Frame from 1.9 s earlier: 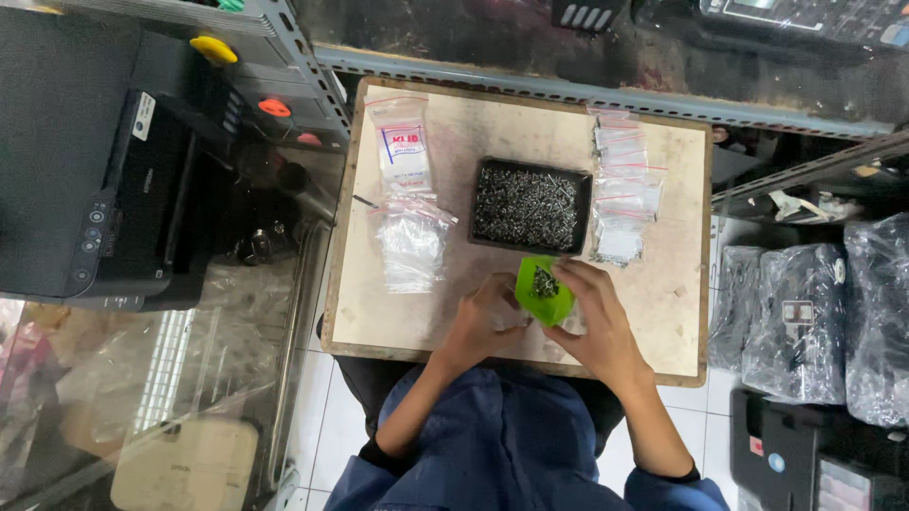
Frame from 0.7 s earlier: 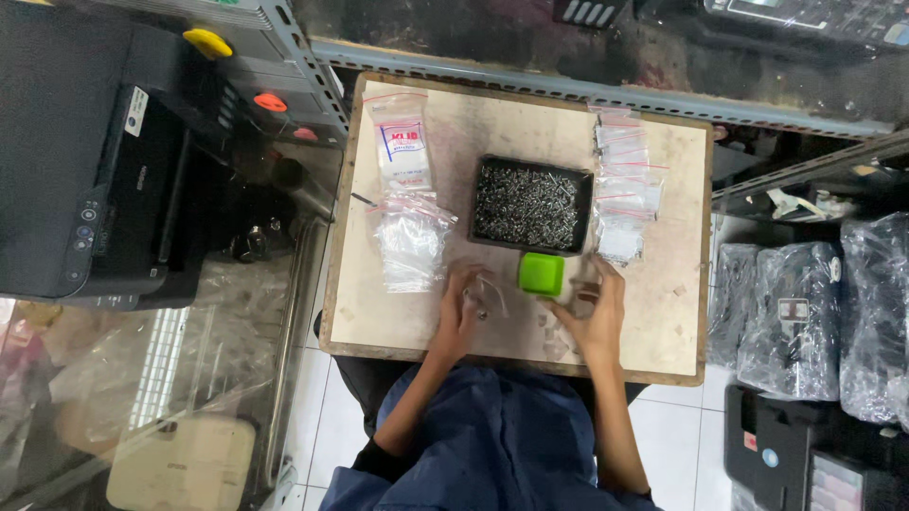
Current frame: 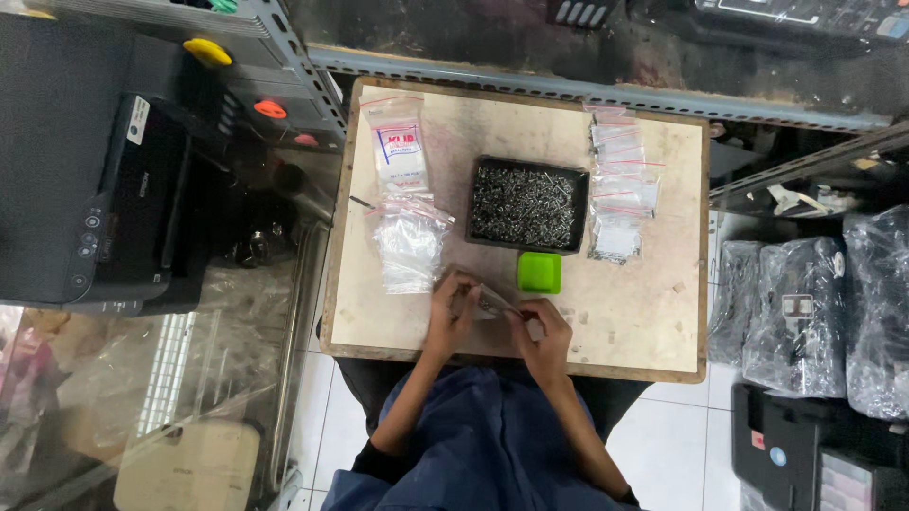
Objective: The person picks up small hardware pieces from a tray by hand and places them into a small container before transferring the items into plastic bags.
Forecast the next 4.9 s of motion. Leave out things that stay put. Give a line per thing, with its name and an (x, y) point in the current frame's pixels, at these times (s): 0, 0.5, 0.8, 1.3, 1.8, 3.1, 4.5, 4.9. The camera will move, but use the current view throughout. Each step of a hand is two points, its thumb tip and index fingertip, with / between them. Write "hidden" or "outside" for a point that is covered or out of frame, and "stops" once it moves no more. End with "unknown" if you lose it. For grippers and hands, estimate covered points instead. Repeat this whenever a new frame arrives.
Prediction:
small green plastic container: (538, 273) (538, 273) (538, 273) (538, 273) (538, 273) (515, 268) stops
small clear zip bag: (491, 301) (507, 309) (510, 314) (529, 329) (553, 330) (621, 255) stops
left hand: (478, 286)/(481, 286) (500, 301)/(499, 296) (506, 308)/(508, 301) (518, 325)/(512, 335) (542, 346)/(524, 349) (542, 293)/(498, 246) stops
right hand: (509, 308)/(515, 309) (528, 307)/(532, 307) (523, 314)/(528, 315) (537, 330)/(560, 340) (570, 350)/(562, 344) (500, 225)/(507, 211) (559, 182)/(558, 181) (541, 182)/(547, 197)

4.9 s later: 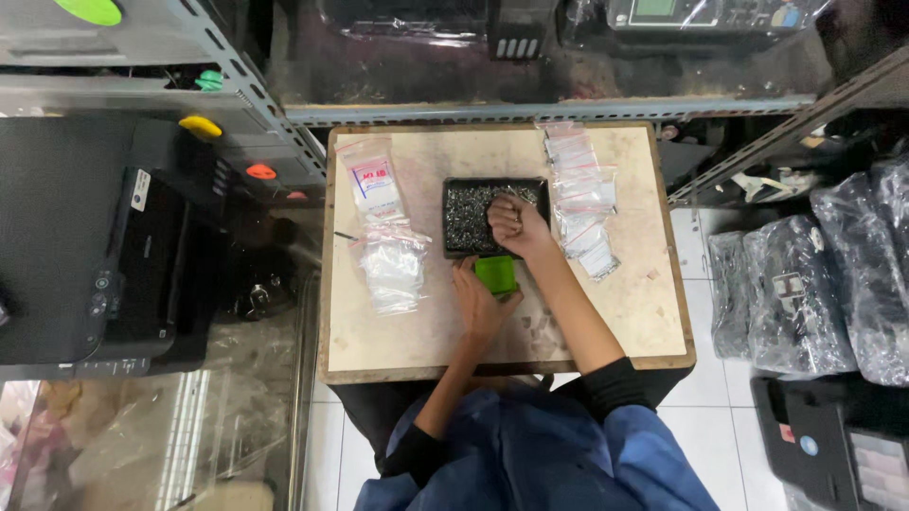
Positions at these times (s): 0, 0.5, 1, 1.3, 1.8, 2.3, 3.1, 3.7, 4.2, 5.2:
handful of small dark screws: (514, 217) (528, 228) (528, 263) (528, 266) (530, 268) (530, 273) (528, 273) (534, 257) (532, 258) (530, 264)
right hand: (505, 193)/(512, 205) (534, 215)/(519, 212) (515, 247)/(509, 259) (518, 246)/(509, 260) (518, 244)/(514, 260) (516, 262)/(508, 258) (511, 260)/(503, 262) (512, 248)/(509, 259) (504, 246)/(505, 269) (500, 260)/(513, 277)

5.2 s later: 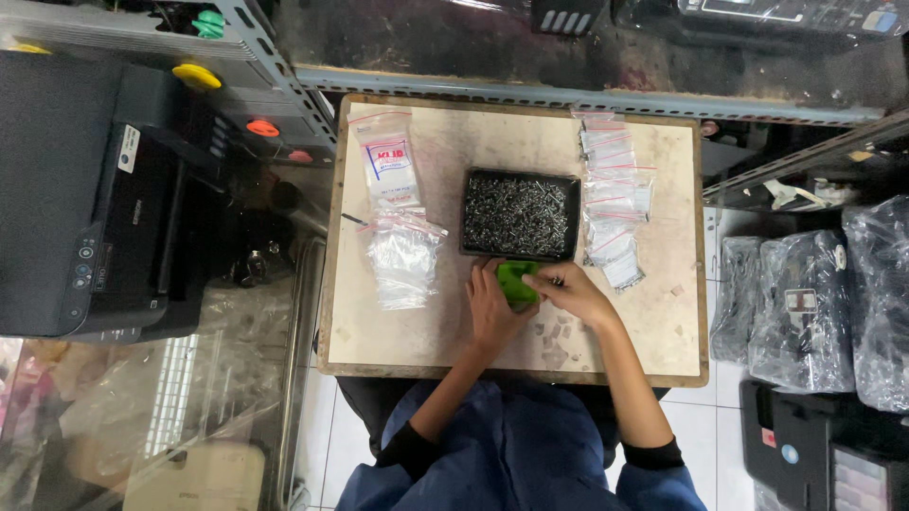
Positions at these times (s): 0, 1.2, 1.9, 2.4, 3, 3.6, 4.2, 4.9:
right hand: (523, 273)/(535, 292) (531, 271)/(524, 275) (528, 264)/(535, 291) (533, 272)/(526, 281) (531, 267)/(516, 270) (529, 265)/(526, 272) (531, 266)/(527, 278) (537, 258)/(537, 269)

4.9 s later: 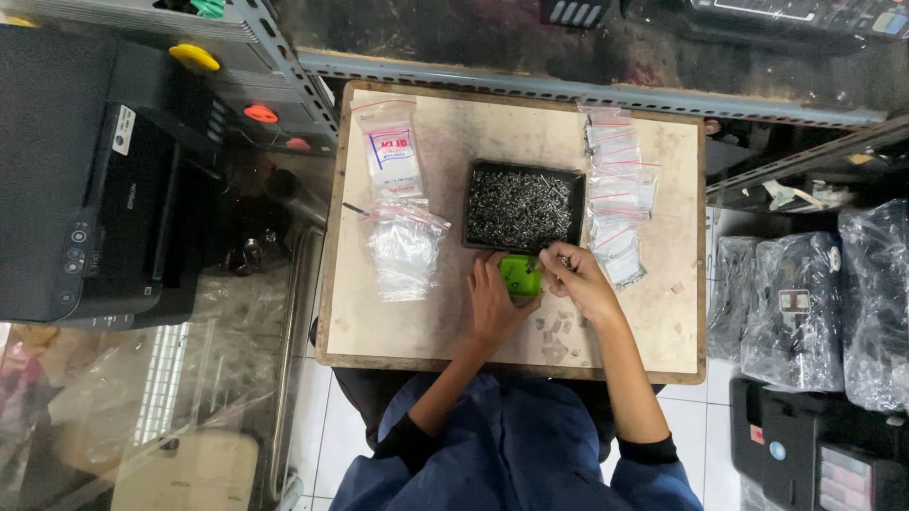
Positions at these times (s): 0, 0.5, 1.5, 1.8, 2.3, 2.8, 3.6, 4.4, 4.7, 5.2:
handful of small dark screws: (565, 263) (568, 265) (549, 279) (557, 272) (551, 278) (555, 264) (554, 277) (550, 280) (547, 272) (551, 271)
right hand: (542, 253)/(542, 264) (542, 251)/(537, 265) (536, 257)/(526, 264) (531, 263)/(522, 269) (538, 263)/(519, 258) (537, 259)/(535, 265) stops

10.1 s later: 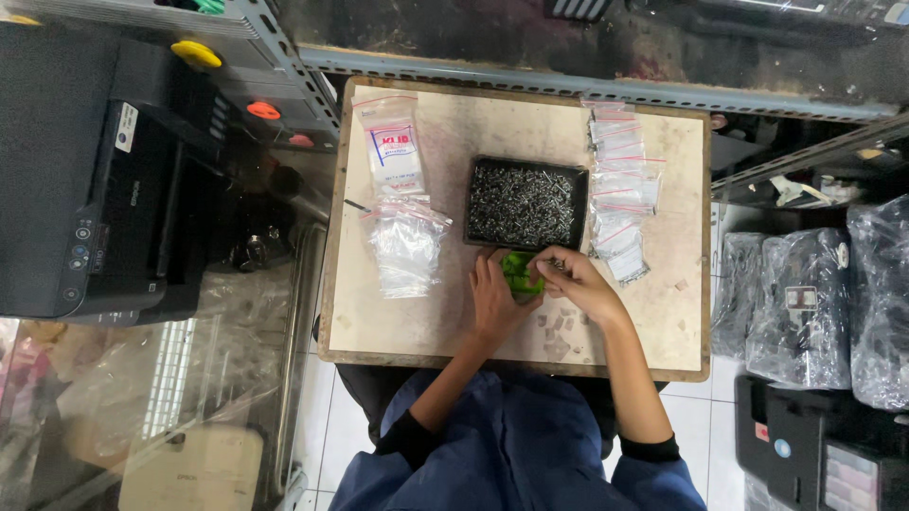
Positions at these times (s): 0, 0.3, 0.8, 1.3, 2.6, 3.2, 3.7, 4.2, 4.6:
right hand: (535, 264)/(526, 266) (540, 259)/(531, 263) (541, 259)/(536, 257) (537, 256)/(527, 267) (538, 257)/(523, 261) (540, 253)/(522, 258) (545, 253)/(524, 247) (538, 259)/(535, 262) (536, 261)/(534, 266)

